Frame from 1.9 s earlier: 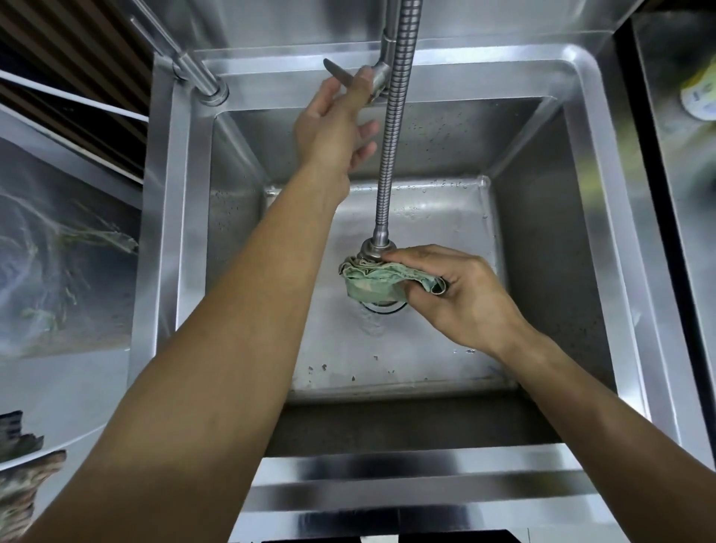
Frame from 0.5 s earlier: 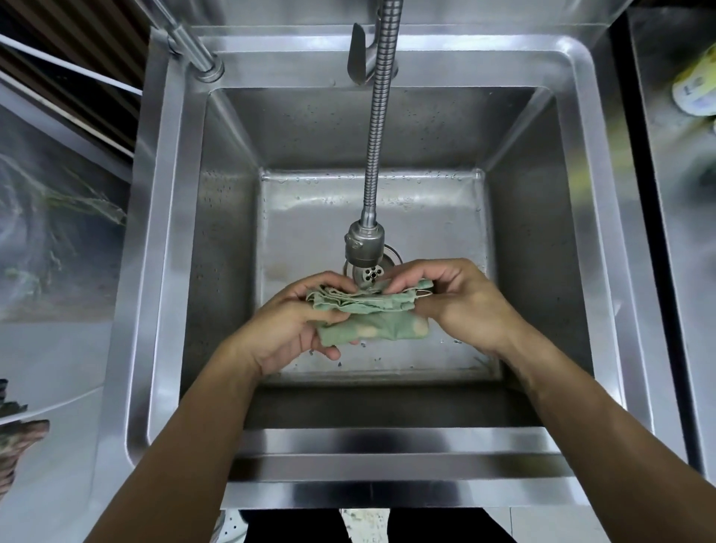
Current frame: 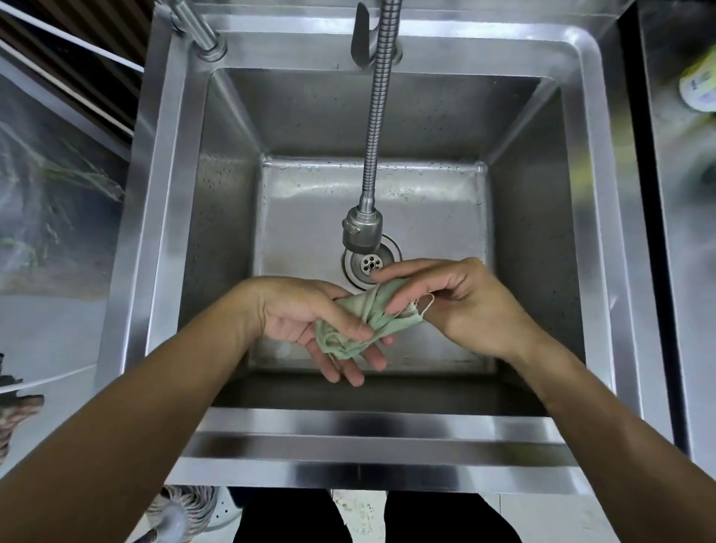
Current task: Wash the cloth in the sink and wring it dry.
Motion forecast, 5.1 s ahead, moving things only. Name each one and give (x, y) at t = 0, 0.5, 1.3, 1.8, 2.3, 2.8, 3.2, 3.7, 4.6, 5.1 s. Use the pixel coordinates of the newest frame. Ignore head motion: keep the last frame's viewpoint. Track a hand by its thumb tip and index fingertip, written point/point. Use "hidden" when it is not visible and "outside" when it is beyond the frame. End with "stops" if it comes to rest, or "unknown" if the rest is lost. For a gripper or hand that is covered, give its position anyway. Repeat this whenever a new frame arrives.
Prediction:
green cloth: (367, 318) (401, 300) (371, 297) (385, 298) (368, 302) (370, 302) (380, 307) (364, 306) stops
left hand: (372, 340)/(389, 344) (368, 284)/(388, 272) (367, 330)/(357, 323) (357, 289)/(373, 267) (341, 305)/(344, 303) (369, 331)/(360, 329) (358, 310)/(359, 291) (342, 305)/(344, 304) (358, 334)/(352, 324) (357, 335)/(352, 328)
right hand: (411, 309)/(388, 305) (408, 305)/(361, 334) (369, 301)/(374, 273) (376, 312)/(371, 311) (368, 315)/(380, 316) (383, 294)/(380, 283) (370, 317)/(372, 312) (367, 318)/(364, 316) (365, 317)/(370, 305) (366, 315)/(370, 302)

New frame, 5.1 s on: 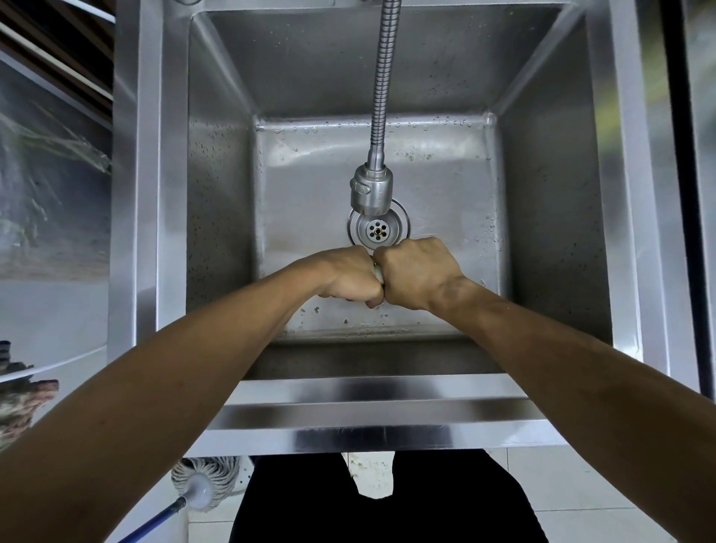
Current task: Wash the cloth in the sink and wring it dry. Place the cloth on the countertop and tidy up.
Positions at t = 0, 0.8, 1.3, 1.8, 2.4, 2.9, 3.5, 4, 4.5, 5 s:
green cloth: (378, 273) (386, 260) (387, 274) (390, 269) (406, 255) (475, 277) outside outside outside outside
left hand: (370, 301)/(365, 294) (380, 278)/(377, 250) (375, 257)/(380, 254) (389, 268)/(386, 234) (402, 245)/(399, 228) (460, 254)/(505, 216) outside outside outside outside
right hand: (378, 280)/(381, 267) (400, 230)/(399, 276) (403, 249)/(394, 257) (419, 227)/(419, 228) (440, 257)/(447, 233) (566, 292)/(559, 239) outside outside outside outside

